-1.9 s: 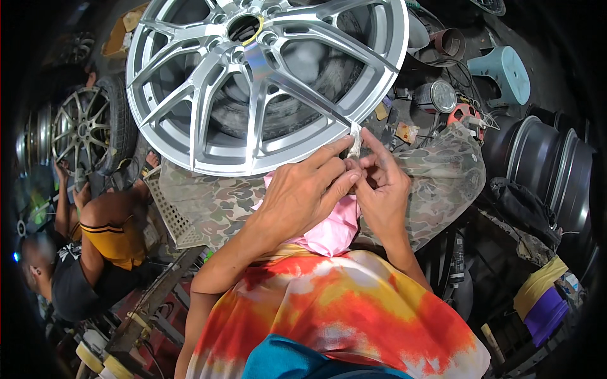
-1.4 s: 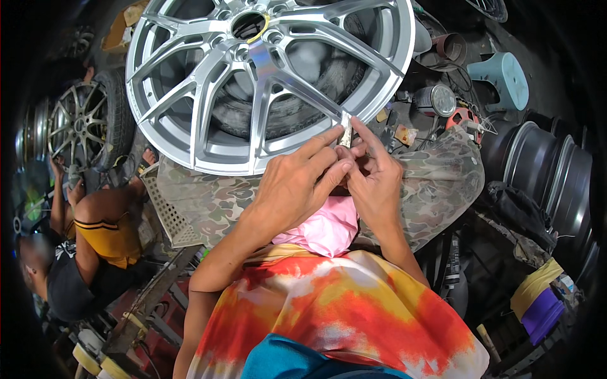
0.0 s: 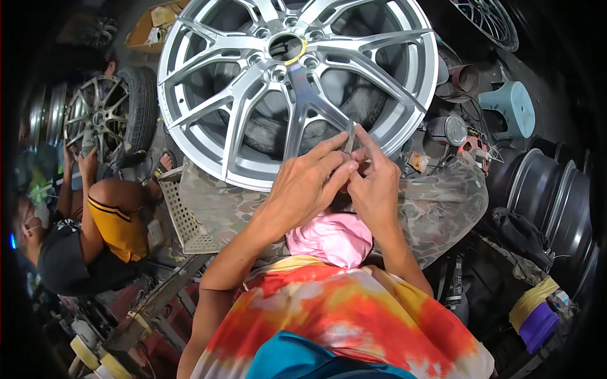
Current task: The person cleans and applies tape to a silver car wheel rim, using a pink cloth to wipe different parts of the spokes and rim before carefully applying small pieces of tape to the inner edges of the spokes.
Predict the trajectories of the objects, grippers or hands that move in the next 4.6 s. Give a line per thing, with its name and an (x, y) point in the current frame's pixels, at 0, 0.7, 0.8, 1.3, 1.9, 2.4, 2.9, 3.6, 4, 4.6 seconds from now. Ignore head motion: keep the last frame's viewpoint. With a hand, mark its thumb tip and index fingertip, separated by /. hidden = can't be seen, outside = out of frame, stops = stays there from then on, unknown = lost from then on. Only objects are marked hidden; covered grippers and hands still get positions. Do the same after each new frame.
small blade with yellow taped handle: (350, 140) (318, 110) (318, 108) (324, 190) (375, 171) (394, 155) (387, 163) (360, 148) stops
left hand: (347, 166)/(344, 159) (316, 127)/(312, 128) (314, 124)/(311, 125) (313, 155)/(310, 160) (323, 138)/(317, 133) (348, 115)/(336, 112) (329, 120)/(324, 121) (353, 170)/(350, 159) (352, 168)/(347, 159) (352, 167)/(344, 162)
right hand: (343, 157)/(357, 128) (316, 126)/(327, 100) (315, 122)/(327, 96) (328, 193)/(338, 148) (371, 182)/(377, 161) (388, 166)/(395, 148) (386, 164)/(397, 137) unknown

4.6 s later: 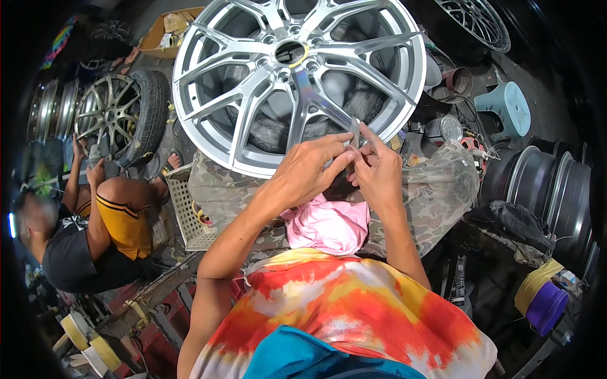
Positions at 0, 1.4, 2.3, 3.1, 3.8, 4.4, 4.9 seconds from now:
small blade with yellow taped handle: (355, 137) (337, 117) (430, 90) (409, 94) (407, 96) (406, 96) (415, 101)
left hand: (349, 154)/(342, 152) (307, 129)/(304, 125) (86, 125)/(82, 113) unknown
right hand: (351, 146)/(359, 124) (333, 120)/(343, 97) (429, 87)/(431, 70) (407, 97)/(411, 76) (406, 100)/(409, 78) (405, 102)/(407, 79) (391, 97)/(392, 73)

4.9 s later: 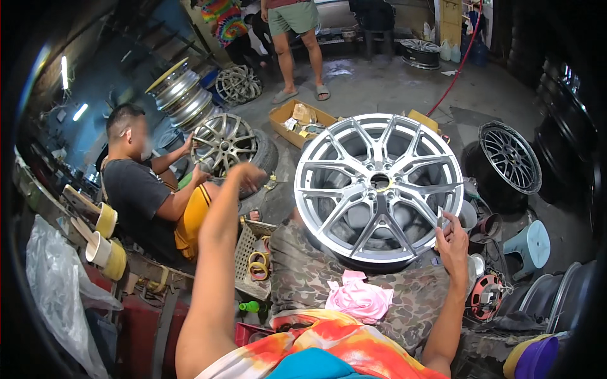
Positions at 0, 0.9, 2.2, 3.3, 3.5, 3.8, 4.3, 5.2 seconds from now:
small blade with yellow taped handle: (440, 224) (441, 210) (461, 222) (398, 212) (414, 201) (450, 196) (455, 189) (368, 241)
left hand: (234, 176)/(230, 182) (298, 220)/(287, 207) (285, 213)/(283, 209) (282, 215)/(280, 214) (284, 215)/(282, 213) (287, 217)/(284, 216) (288, 218)/(285, 215) (288, 218)/(282, 211)
right hand: (425, 220)/(429, 204) (441, 213)/(449, 199) (458, 220)/(462, 211) (397, 213)/(388, 201) (409, 207)/(405, 194) (443, 200)/(442, 190) (452, 191)/(456, 184) (372, 240)/(371, 235)

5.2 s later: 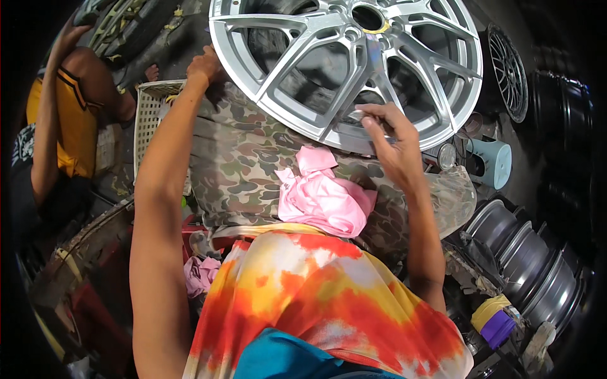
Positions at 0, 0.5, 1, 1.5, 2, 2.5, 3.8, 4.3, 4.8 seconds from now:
small blade with yellow taped handle: (360, 117) (338, 128) (333, 132) (331, 135) (331, 134) (388, 108) (388, 72) (389, 73) (391, 77)
right hand: (368, 119)/(365, 109) (342, 131)/(341, 120) (338, 136)/(339, 125) (335, 138)/(336, 130) (335, 138)/(335, 129) (383, 108)/(383, 98) (393, 72)/(388, 64) (394, 73)/(388, 66) (395, 76)/(390, 68)

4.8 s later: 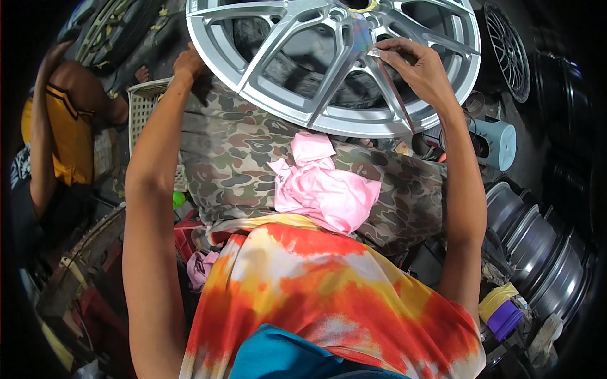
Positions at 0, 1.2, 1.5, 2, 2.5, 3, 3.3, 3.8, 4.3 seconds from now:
small blade with yellow taped handle: (379, 54) (385, 68) (393, 88) (392, 88) (407, 107) (413, 121) (417, 127) (459, 107) (481, 111)
left hand: (197, 54)/(189, 51) (194, 55)/(187, 50) (196, 56)/(187, 50) (190, 56)/(182, 51) (192, 57)/(183, 50) (194, 60)/(189, 57) (199, 58)/(196, 55) (168, 73)/(173, 74) (382, 46)/(367, 52)
right hand: (384, 52)/(378, 46) (391, 69)/(386, 61) (399, 86)/(394, 77) (400, 88)/(395, 78) (413, 108)/(408, 98) (420, 124)/(416, 112) (424, 130)/(421, 118) (461, 110)/(461, 101) (483, 107)/(482, 97)

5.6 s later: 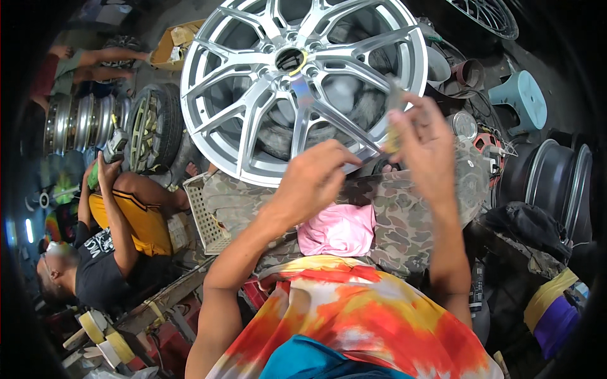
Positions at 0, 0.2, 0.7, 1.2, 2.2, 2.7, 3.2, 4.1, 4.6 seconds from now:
small blade with yellow taped handle: (394, 116) (328, 129) (318, 122) (316, 119) (376, 108) (440, 93) (456, 98) (463, 80) (435, 86)
left hand: (338, 169)/(354, 158) (299, 155)/(310, 144) (305, 147)/(309, 136) (307, 146)/(307, 140) (286, 142)/(287, 130) (311, 124)/(295, 115) (237, 78)/(234, 94) (200, 89)/(206, 96) (228, 93)/(221, 114)
right hand: (391, 112)/(394, 96) (329, 137)/(335, 115) (321, 135)/(328, 110) (317, 132)/(323, 106) (376, 112)/(386, 81) (439, 92)/(447, 72) (456, 99)/(456, 92) (459, 76)/(450, 78) (439, 77)/(429, 83)

